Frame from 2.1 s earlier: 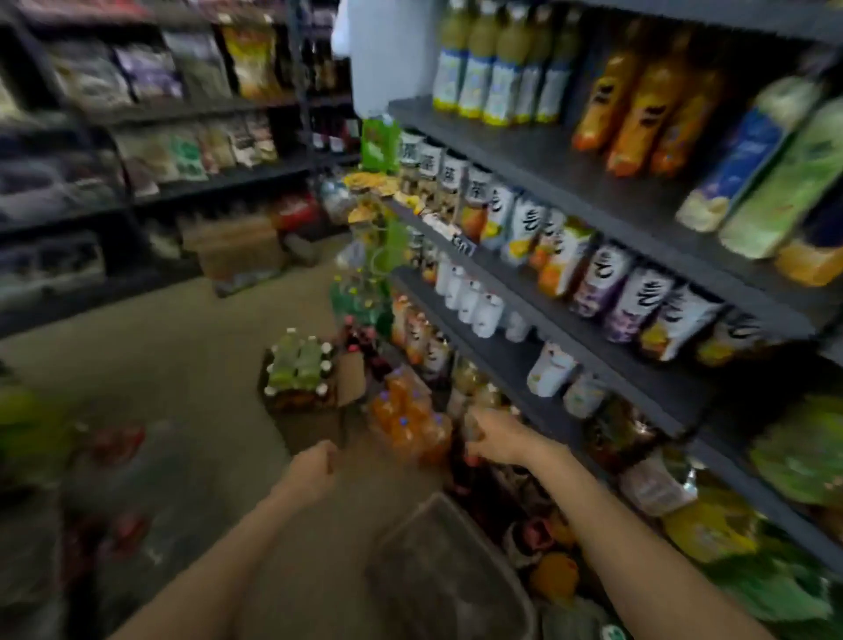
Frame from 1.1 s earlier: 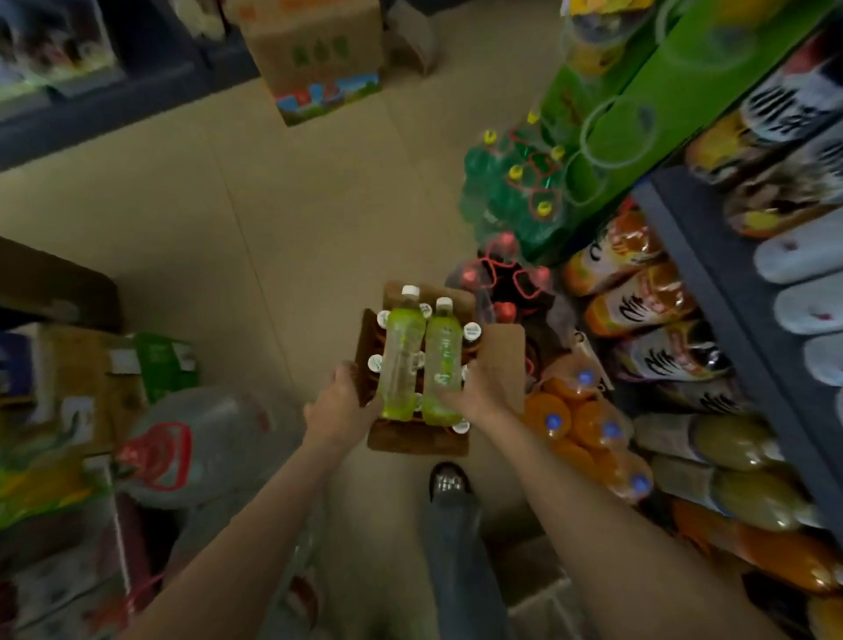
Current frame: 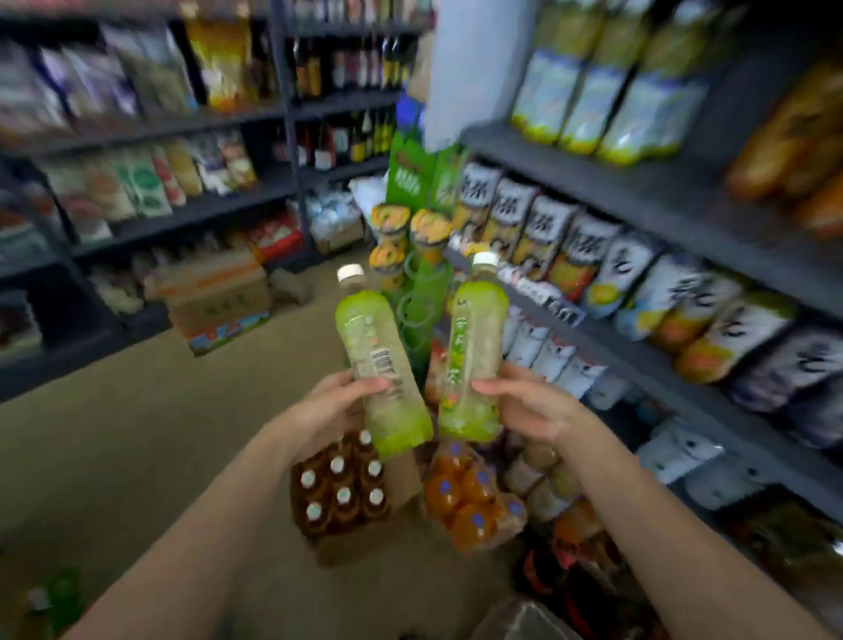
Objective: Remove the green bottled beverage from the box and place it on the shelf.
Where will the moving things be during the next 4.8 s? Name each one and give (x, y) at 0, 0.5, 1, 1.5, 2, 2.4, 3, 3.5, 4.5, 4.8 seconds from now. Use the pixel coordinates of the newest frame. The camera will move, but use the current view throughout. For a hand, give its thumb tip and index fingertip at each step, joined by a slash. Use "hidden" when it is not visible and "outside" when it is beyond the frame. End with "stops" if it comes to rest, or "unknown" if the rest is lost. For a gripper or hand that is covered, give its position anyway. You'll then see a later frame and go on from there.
green drink bottle: (381, 366) outside outside outside outside outside outside outside hidden hidden
green drink bottle: (474, 351) outside hidden outside outside outside outside outside hidden hidden
left hand: (392, 390)/(401, 382) outside unknown
right hand: (462, 392)/(451, 366) outside unknown

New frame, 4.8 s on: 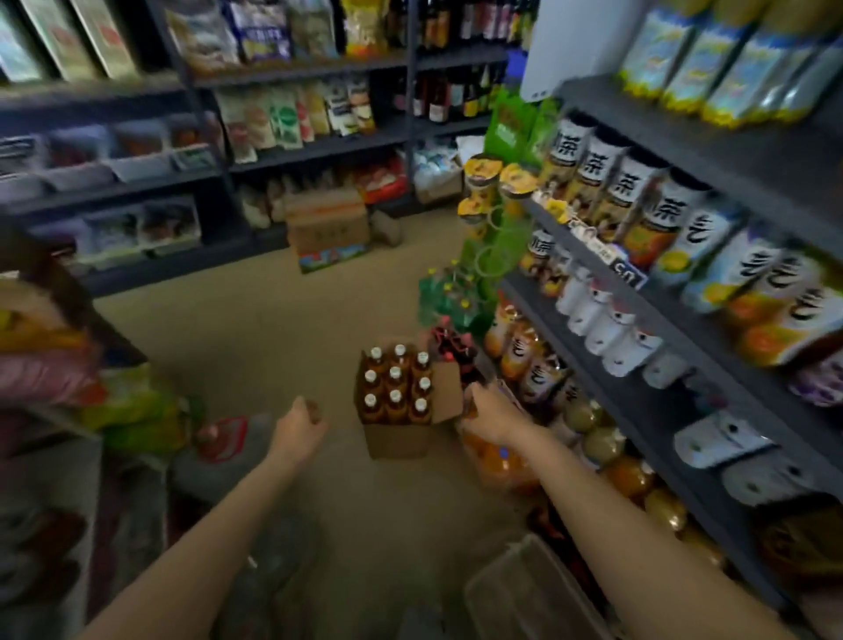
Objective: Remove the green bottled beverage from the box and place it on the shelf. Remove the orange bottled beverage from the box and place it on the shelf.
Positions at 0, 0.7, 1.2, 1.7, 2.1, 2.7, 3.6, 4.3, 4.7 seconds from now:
orange drink bottle: (423, 387) (423, 387) (405, 376) (361, 375) (360, 392) (454, 335) outside outside outside
orange drink bottle: (420, 409) (420, 409) (420, 409) (420, 409) (414, 404) (529, 327) hidden outside outside
left hand: (322, 423)/(313, 414) (366, 373)/(368, 369) (382, 387)/(383, 372) (373, 363)/(364, 365) (373, 384)/(363, 382) (478, 328)/(463, 321) outside outside outside
right hand: (457, 418)/(466, 395) (416, 400)/(413, 393) (400, 370)/(394, 366) (409, 399)/(418, 392) (415, 401)/(419, 394) (541, 301)/(562, 303) unknown

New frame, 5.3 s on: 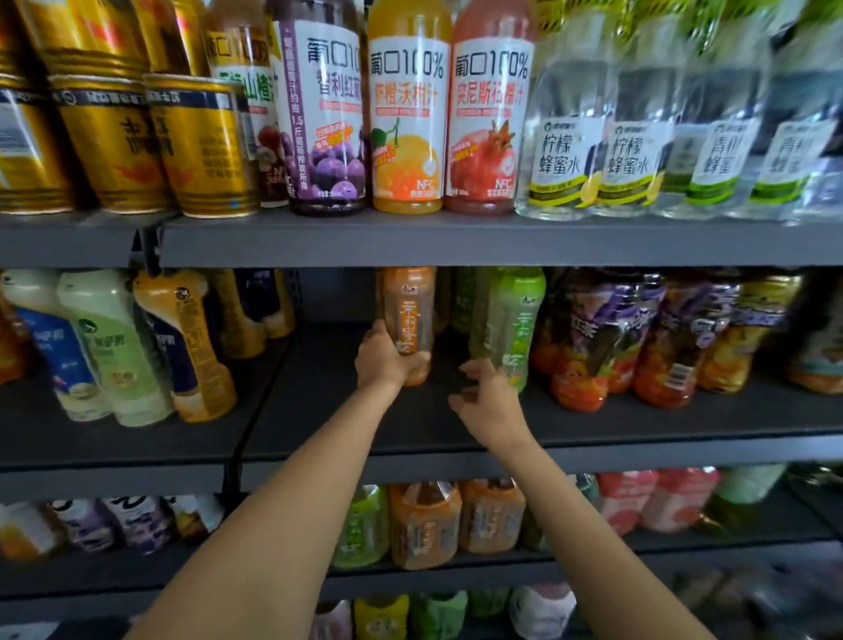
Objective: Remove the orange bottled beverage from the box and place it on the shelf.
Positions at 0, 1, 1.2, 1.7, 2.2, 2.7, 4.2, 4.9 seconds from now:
orange drink bottle: outside outside outside outside outside outside outside (311, 401)
orange drink bottle: outside outside outside outside outside hidden outside (435, 404)
left hand: (429, 353)/(393, 326) outside unknown
right hand: (451, 395)/(460, 363) outside outside outside outside outside outside (452, 300)/(464, 303)

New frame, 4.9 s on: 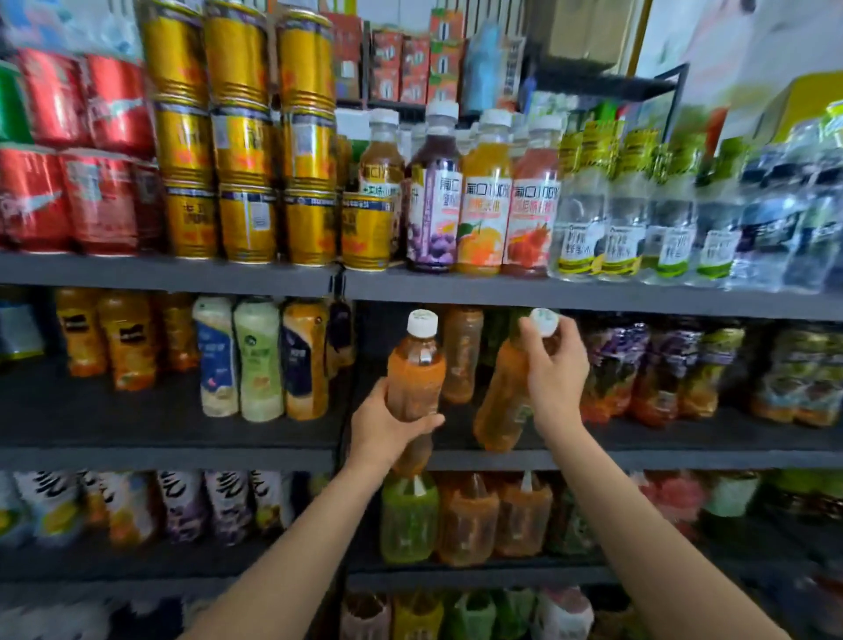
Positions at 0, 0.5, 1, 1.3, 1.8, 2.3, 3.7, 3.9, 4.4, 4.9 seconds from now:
orange drink bottle: (414, 392) (418, 375) (416, 371) (413, 371) (413, 369) (419, 364) hidden hidden hidden hidden
orange drink bottle: (512, 383) (478, 373) (458, 359) (442, 353) (444, 357) (488, 358) hidden hidden hidden hidden
left hand: (445, 416)/(404, 379) (446, 380)/(411, 361) (432, 400)/(393, 365) (432, 400)/(395, 366) (432, 395)/(398, 363) (436, 388)/(402, 356) outside unknown
right hand: (527, 318)/(532, 321) (457, 371)/(492, 323) (438, 387)/(468, 373) (425, 390)/(453, 371) (426, 383)/(449, 365) (469, 381)/(503, 370) outside outside outside outside

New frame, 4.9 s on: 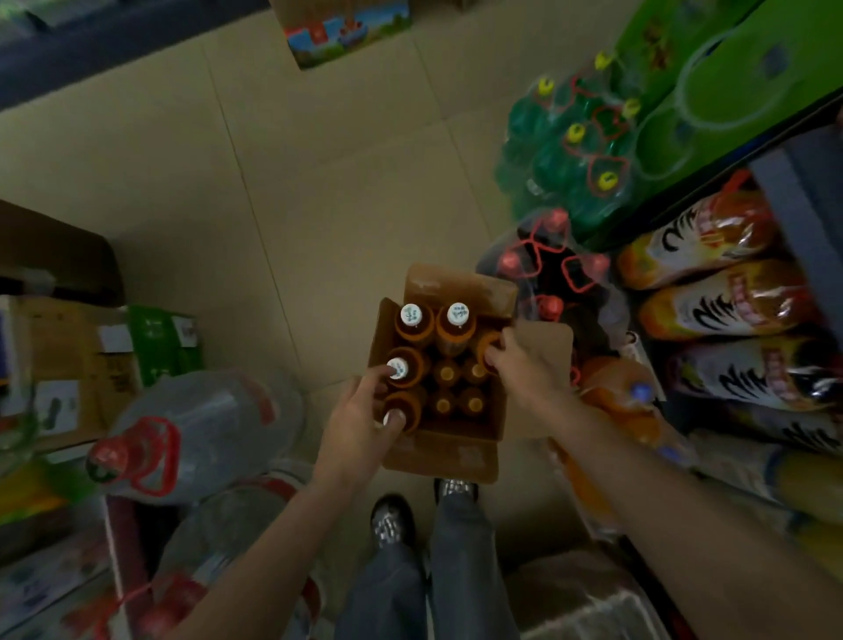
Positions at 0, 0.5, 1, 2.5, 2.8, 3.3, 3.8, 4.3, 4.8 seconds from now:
orange drink bottle: (400, 412) (397, 394) (382, 414) hidden hidden hidden hidden hidden hidden
orange drink bottle: (490, 348) (488, 366) (485, 385) hidden hidden hidden hidden hidden hidden
left hand: (401, 408)/(397, 367) (421, 414)/(389, 376) (400, 444)/(372, 398) unknown
right hand: (487, 357)/(486, 346) (473, 306)/(471, 284) (504, 379)/(502, 377) unknown

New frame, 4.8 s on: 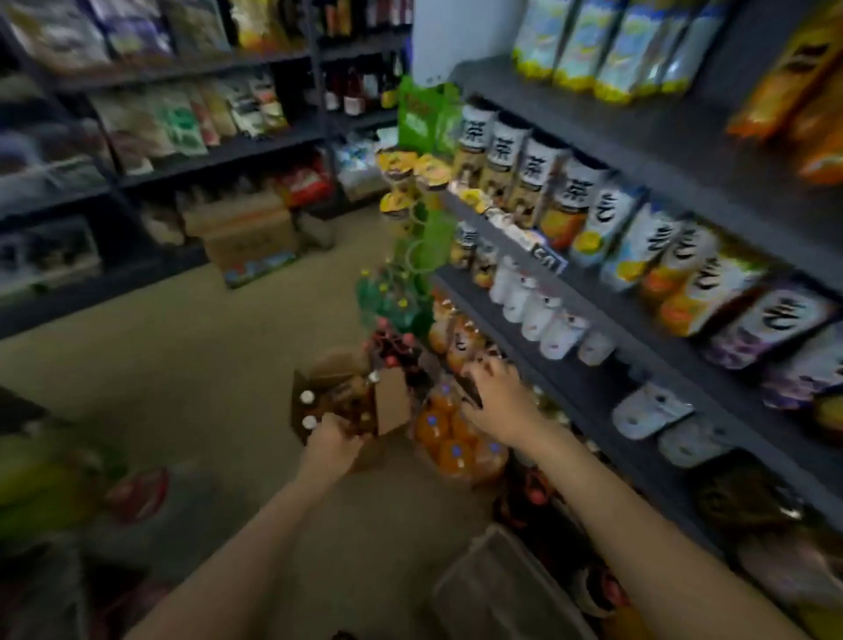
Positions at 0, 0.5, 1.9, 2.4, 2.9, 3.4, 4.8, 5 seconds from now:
orange drink bottle: (311, 425) (311, 425) (251, 451) (272, 383) (445, 264) outside outside outside
orange drink bottle: (308, 400) (308, 400) (299, 407) (306, 344) (543, 253) hidden outside outside
left hand: (359, 438)/(346, 429) (244, 423)/(239, 415) (260, 426)/(243, 422) (278, 372)/(261, 359) (455, 276)/(435, 231) outside outside outside
right hand: (462, 400)/(465, 370) (328, 409)/(333, 388) (306, 409)/(294, 397) (310, 351)/(321, 336) (591, 161)/(602, 156) unknown

